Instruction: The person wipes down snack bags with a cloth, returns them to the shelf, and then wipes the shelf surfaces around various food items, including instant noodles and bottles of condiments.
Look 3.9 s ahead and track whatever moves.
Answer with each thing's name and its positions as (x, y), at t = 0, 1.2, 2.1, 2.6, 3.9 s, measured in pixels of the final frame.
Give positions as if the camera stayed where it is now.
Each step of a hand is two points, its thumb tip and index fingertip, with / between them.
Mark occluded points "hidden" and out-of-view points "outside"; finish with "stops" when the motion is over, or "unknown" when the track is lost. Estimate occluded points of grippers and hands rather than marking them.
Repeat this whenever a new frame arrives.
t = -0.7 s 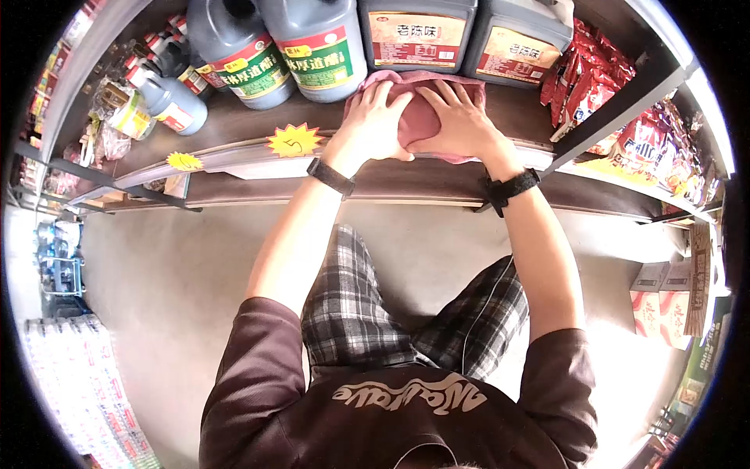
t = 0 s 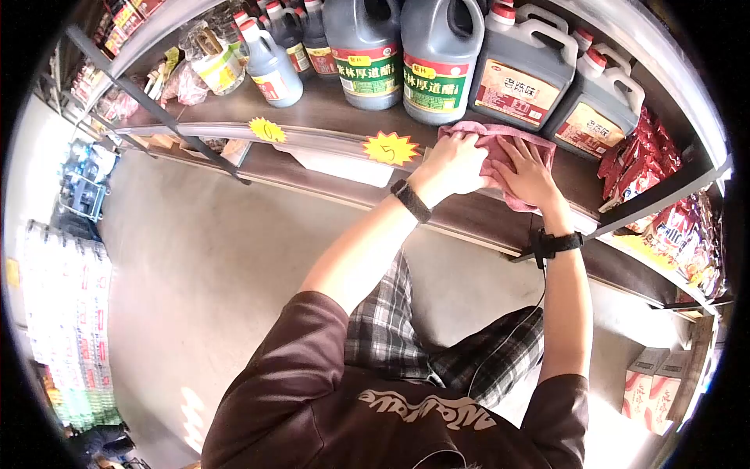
pink cleaning cloth: (498, 158) (500, 140) outside outside outside
left hand: (490, 180)/(478, 153) (464, 150)/(478, 142) outside outside outside
right hand: (496, 163)/(502, 135) (496, 153)/(490, 133) outside outside outside

